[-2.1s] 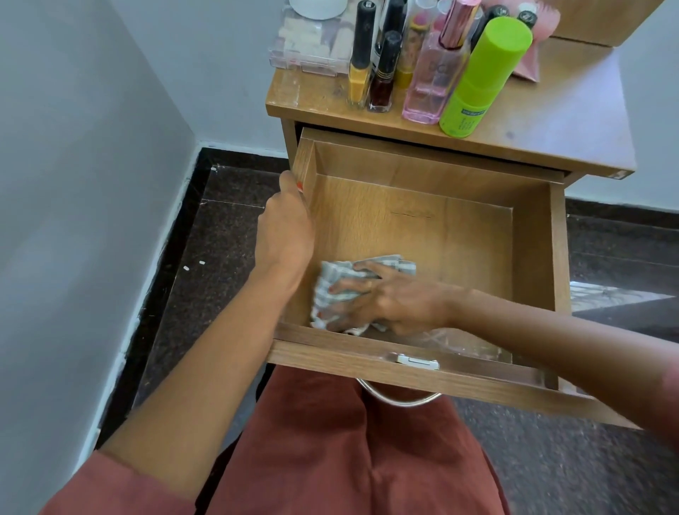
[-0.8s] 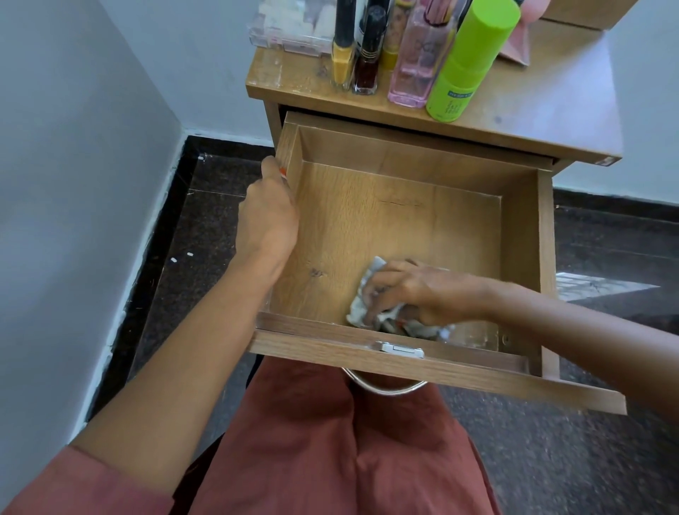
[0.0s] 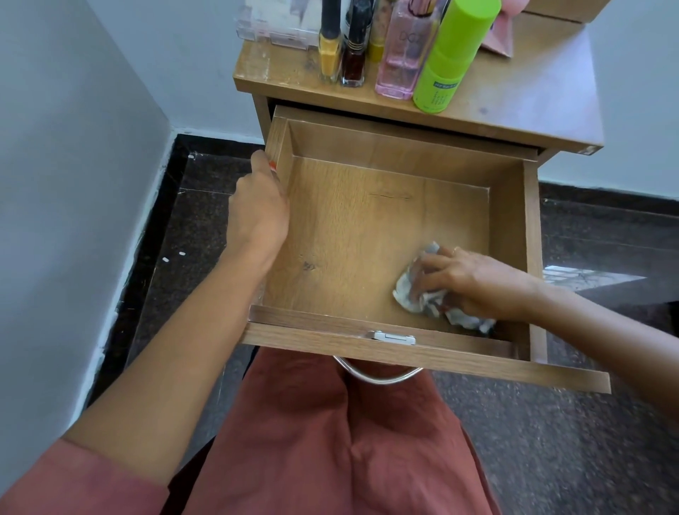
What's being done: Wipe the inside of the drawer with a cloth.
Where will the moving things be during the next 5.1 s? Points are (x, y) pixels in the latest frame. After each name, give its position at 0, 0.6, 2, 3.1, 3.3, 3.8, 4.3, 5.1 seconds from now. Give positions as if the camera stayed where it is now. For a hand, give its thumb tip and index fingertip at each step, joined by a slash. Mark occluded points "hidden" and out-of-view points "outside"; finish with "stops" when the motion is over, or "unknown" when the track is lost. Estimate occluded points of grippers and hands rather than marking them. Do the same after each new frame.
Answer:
grey checked cloth: (422, 291) (440, 301) (390, 285) (451, 279) (458, 234) (450, 255) (453, 287) (455, 271)
right hand: (443, 299)/(410, 297) (466, 320)/(435, 330) (393, 287)/(393, 272) (494, 331)/(479, 333) (472, 275)/(461, 262) (469, 291)/(462, 292) (473, 296)/(451, 262) (469, 291)/(457, 262)

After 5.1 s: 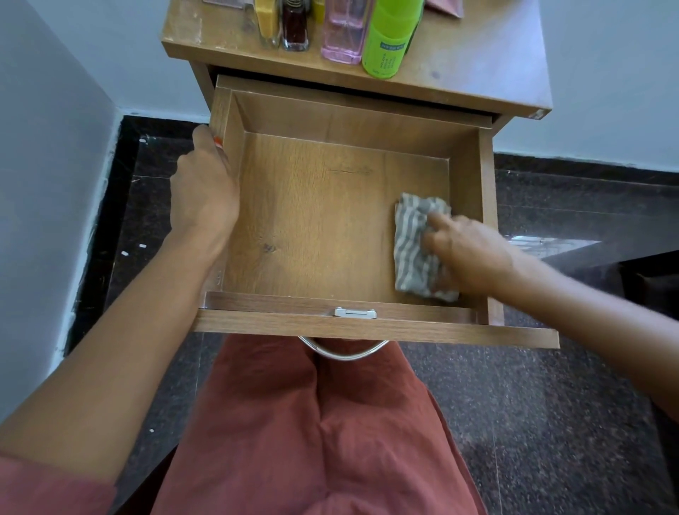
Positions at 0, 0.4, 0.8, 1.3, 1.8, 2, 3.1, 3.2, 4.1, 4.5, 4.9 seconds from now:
grey checked cloth: (418, 244) (420, 218) (415, 169) (379, 157) (336, 154) (281, 143) (297, 155) (290, 151) (384, 138) (281, 120) (280, 142)
right hand: (431, 263)/(420, 235) (446, 226)/(432, 210) (406, 198)/(422, 162) (353, 186)/(367, 155) (318, 183)/(332, 141) (253, 178)/(247, 133) (295, 185)/(299, 146) (293, 181)/(284, 147) (384, 154)/(377, 134) (287, 169)/(264, 138) (295, 172)/(281, 140)

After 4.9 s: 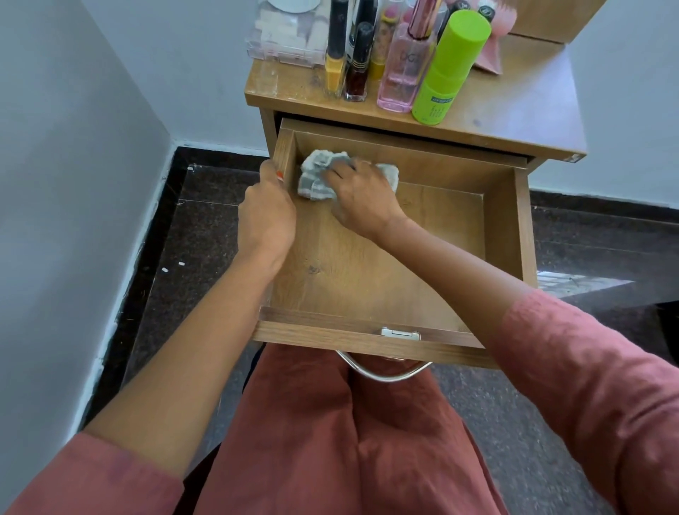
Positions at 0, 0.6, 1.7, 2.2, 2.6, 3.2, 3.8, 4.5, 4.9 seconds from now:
grey checked cloth: (329, 175) (312, 177) (313, 219) (283, 261) (288, 253) (306, 284) (330, 186) (445, 203) (393, 233)
left hand: (273, 175)/(275, 168) (274, 174)/(273, 167) (271, 171)/(281, 164) (269, 178)/(288, 178) (268, 176)/(289, 175) (268, 174)/(285, 169) (268, 172)/(278, 163) (267, 170)/(284, 165) (267, 170)/(284, 167)
right hand: (340, 202)/(329, 173) (314, 209)/(321, 187) (320, 237)/(309, 207) (273, 234)/(271, 240) (279, 222)/(278, 230) (286, 277)/(282, 248) (331, 206)/(307, 169) (437, 220)/(438, 183) (393, 219)/(392, 201)

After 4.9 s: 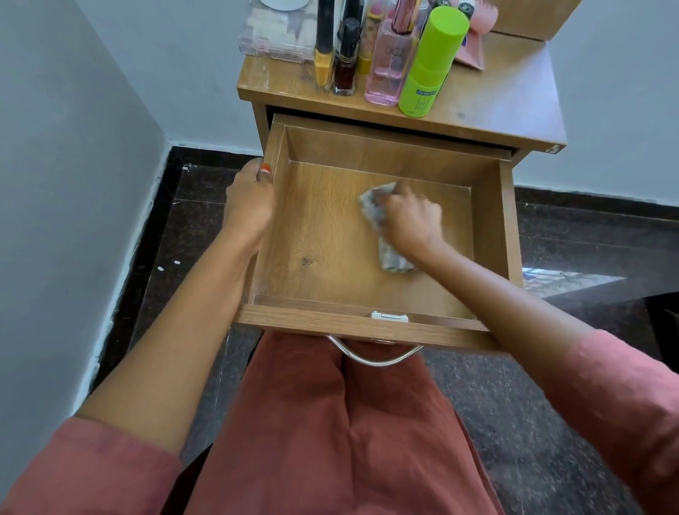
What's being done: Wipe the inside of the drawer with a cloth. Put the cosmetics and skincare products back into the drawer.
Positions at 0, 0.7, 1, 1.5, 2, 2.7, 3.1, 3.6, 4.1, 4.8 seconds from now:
grey checked cloth: (384, 225) (358, 278) (417, 265) (422, 266) (404, 255) (527, 190) (571, 69) (544, 57) stops
left hand: (260, 164)/(277, 162) (261, 163)/(278, 163) (266, 162)/(277, 145) (401, 254)/(379, 252) (392, 222)/(386, 220) (496, 198)/(491, 135) (529, 77)/(551, 66) (507, 79)/(522, 71) (508, 78)/(529, 73) (391, 72)/outside
right hand: (384, 212)/(382, 194) (357, 292)/(334, 297) (402, 248)/(403, 220) (401, 251)/(422, 239) (413, 246)/(416, 249) (531, 176)/(527, 166) (580, 72)/(612, 44) (545, 79)/(565, 49) (567, 81)/(601, 55) (420, 71)/(459, 23)

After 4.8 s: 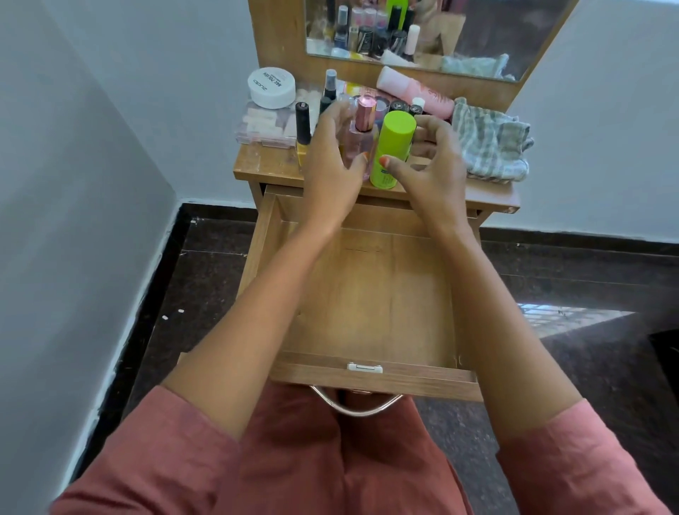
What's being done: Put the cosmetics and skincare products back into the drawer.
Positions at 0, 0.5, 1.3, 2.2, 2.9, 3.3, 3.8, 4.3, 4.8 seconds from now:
lime green bottle: (393, 150) (392, 150) (429, 246) (456, 236) (462, 231) (453, 228) stops
pink perfume bottle: (361, 138) (364, 140) (399, 235) (425, 233) (435, 226) (423, 230) stops
yellow nail polish bottle: (302, 135) (302, 135) (302, 135) (302, 135) (302, 135) (302, 135) (302, 135) (303, 135) (308, 154)
dark red nail polish bottle: (322, 147) (322, 147) (322, 147) (322, 147) (322, 147) (322, 147) (322, 147) (321, 150) (334, 167)
left hand: (358, 159)/(345, 106) (362, 152)/(356, 115) (398, 238)/(402, 211) (415, 241)/(419, 223) (418, 237)/(420, 212) (410, 245)/(414, 221) (334, 189)/(323, 167) (307, 128)/(297, 105) (314, 130)/(310, 110)
right hand: (382, 158)/(411, 120) (377, 152)/(407, 124) (415, 251)/(436, 222) (445, 246)/(464, 219) (449, 241)/(472, 213) (455, 250)/(479, 214) (370, 197)/(375, 177) (318, 136)/(328, 107) (335, 144)/(333, 128)

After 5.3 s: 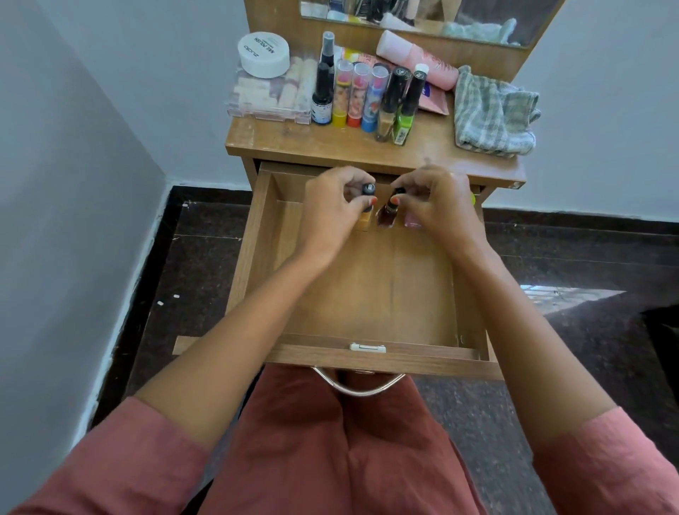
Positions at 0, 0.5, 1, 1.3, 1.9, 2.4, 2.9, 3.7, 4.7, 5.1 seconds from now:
yellow nail polish bottle: (366, 208) (387, 209) (391, 207) (393, 203) (389, 210) stops
dark red nail polish bottle: (389, 209) (402, 211) stops
beige nail polish bottle: (390, 107) (390, 107) (390, 107) (390, 107) (392, 108) (397, 109) (390, 159) (364, 206) stops
green nail polish bottle: (408, 110) (408, 110) (408, 110) (408, 110) (410, 109) (411, 113) (409, 160) (376, 210) stops
left hand: (372, 197)/(375, 179) (386, 202)/(388, 189) (392, 201)/(394, 185) (391, 200)/(393, 180) (400, 53)/(403, 31) (410, 73)/(418, 54) (410, 124)/(415, 103) (367, 194)/(370, 175) (368, 183)/(378, 171) (361, 68)/(363, 53)
right hand: (397, 195)/(393, 182) (409, 202)/(406, 192) (408, 218)/(406, 215) (412, 200)/(409, 204) (411, 82)/(418, 51) (419, 89)/(417, 75) (410, 134)/(412, 110) (383, 198)/(380, 183) (391, 181)/(384, 174) (386, 87)/(388, 60)

